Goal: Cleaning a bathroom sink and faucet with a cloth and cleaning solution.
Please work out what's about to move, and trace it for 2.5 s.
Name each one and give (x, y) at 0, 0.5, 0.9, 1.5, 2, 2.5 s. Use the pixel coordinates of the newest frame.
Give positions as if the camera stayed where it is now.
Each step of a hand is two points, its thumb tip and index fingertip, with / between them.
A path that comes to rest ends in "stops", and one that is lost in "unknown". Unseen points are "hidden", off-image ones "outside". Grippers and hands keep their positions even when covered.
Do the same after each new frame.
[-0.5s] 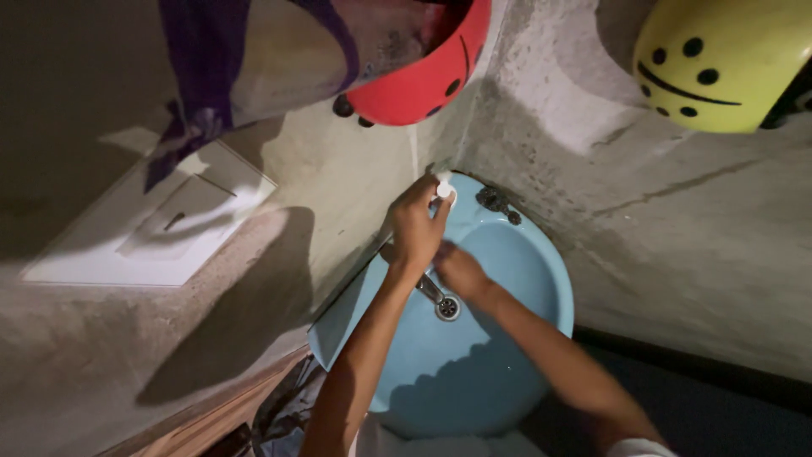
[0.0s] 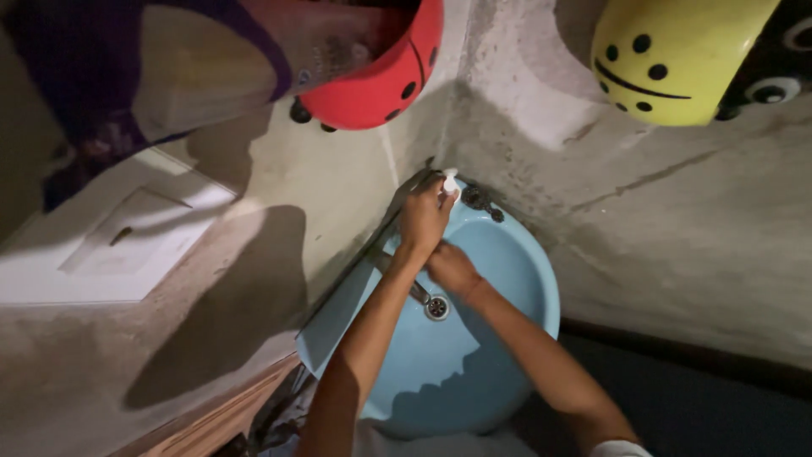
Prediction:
small blue cloth: hidden hidden (401, 234) (443, 305) (436, 318) (351, 334)
left hand: (458, 191)/(449, 175) (451, 209)/(434, 187) (400, 306)/(393, 294) (398, 357)/(396, 345) (417, 331)/(411, 308) (363, 382)/(356, 364)
right hand: (431, 270)/(424, 264) (431, 259)/(424, 245) (422, 262)/(404, 240) (451, 321)/(439, 302) (436, 315)/(436, 300) (374, 357)/(354, 338)

